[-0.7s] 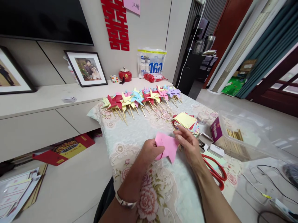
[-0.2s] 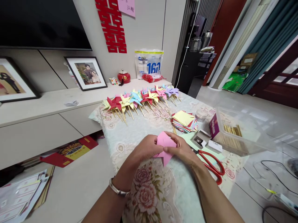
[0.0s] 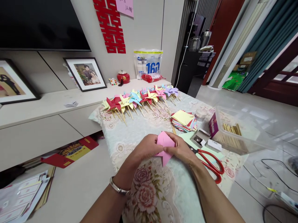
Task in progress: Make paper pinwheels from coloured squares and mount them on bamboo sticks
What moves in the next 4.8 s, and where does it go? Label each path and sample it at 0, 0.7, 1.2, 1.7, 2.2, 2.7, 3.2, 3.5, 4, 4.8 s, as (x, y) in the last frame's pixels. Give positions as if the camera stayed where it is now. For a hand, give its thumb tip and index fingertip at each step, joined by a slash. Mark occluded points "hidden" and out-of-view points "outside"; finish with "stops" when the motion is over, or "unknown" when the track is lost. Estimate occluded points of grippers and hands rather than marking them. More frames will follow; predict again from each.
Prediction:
pink paper square: (165, 146) (166, 146) (171, 136) (167, 139) (158, 137) (157, 138) (161, 140) stops
left hand: (162, 149)/(162, 149) (163, 150)/(165, 147) (172, 137)/(169, 135) (166, 140)/(164, 141) (158, 137)/(157, 137) (157, 139)/(157, 140) (161, 142)/(158, 144) stops
right hand: (165, 149)/(160, 133) (167, 149)/(160, 133) (171, 138)/(171, 128) (167, 139)/(167, 129) (168, 139)/(165, 135) (164, 144)/(162, 145) (166, 145)/(166, 147) stops

